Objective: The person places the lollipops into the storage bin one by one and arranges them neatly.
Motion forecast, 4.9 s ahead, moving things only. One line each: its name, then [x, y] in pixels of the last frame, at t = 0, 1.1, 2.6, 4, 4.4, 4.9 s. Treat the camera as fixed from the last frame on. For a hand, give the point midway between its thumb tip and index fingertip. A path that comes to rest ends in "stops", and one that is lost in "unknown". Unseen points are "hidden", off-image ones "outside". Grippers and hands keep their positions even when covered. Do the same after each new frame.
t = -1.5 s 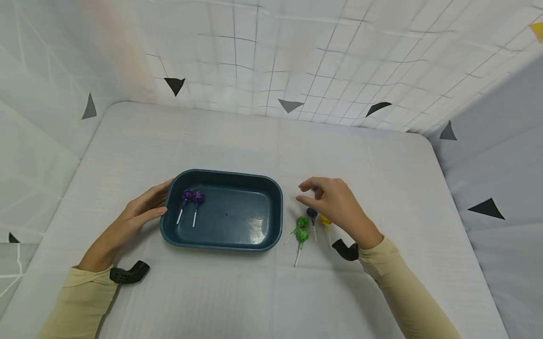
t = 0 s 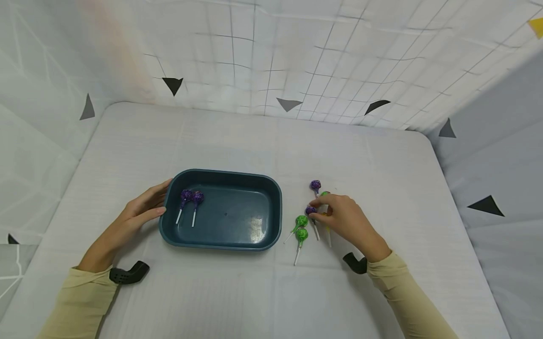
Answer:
purple lollipop with white stick: [313, 219] [311, 219] [309, 200] [282, 196] [275, 196] [266, 198]
right hand: [316, 213] [316, 214] [317, 195] [290, 189] [282, 189] [273, 190]

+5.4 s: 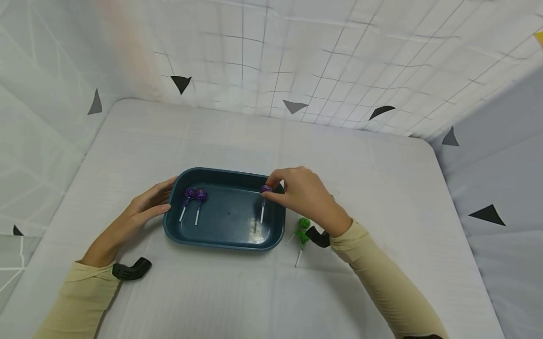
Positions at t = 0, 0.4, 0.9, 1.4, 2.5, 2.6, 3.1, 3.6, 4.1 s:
purple lollipop with white stick: [264, 200] [259, 201] [248, 200] [241, 199] [222, 199] [220, 200] [214, 204] stops
right hand: [271, 193] [266, 196] [254, 194] [248, 193] [228, 192] [226, 193] [219, 198] stops

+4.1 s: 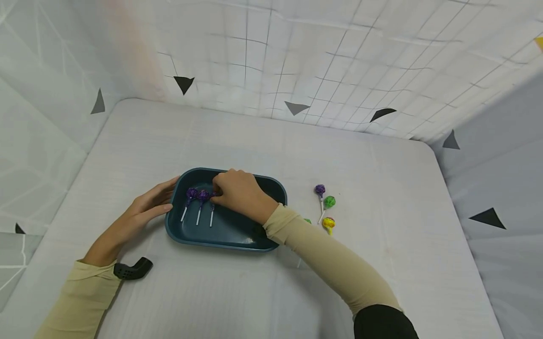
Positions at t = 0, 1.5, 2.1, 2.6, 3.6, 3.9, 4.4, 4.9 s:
right hand: [219, 199] [217, 200] [218, 200] [217, 200] [222, 196] [228, 193] [235, 188] [248, 185]

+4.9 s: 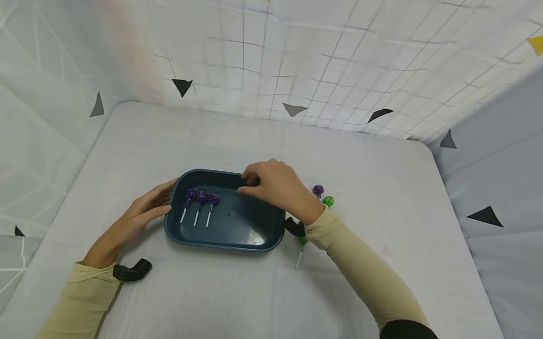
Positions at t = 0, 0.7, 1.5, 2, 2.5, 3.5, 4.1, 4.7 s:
right hand: [246, 186] [276, 179] [307, 180] [320, 185] [321, 191] [321, 192] [321, 190] [317, 187]

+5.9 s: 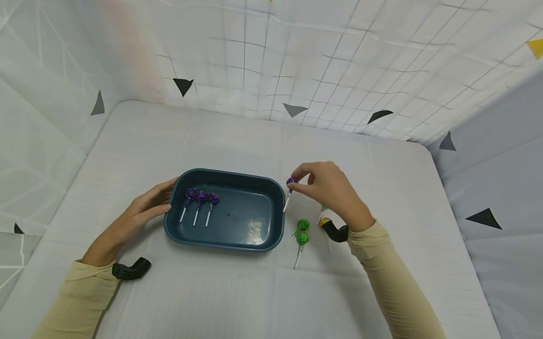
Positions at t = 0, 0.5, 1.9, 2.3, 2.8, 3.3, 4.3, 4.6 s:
purple lollipop with white stick: [289, 191] [280, 191] [249, 195] [241, 196] [232, 198] [226, 201] [223, 207] [223, 207]
right hand: [295, 185] [284, 184] [255, 187] [248, 189] [237, 190] [230, 193] [227, 200] [226, 200]

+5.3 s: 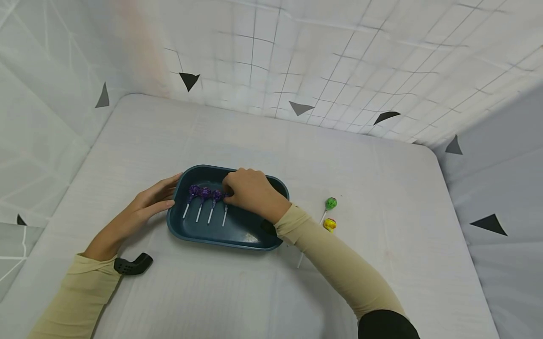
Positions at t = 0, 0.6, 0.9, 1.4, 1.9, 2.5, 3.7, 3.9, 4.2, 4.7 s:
right hand: [230, 198] [231, 198] [232, 196] [238, 192] [246, 192] [263, 192] [320, 193] [327, 194] [334, 197] [339, 203]

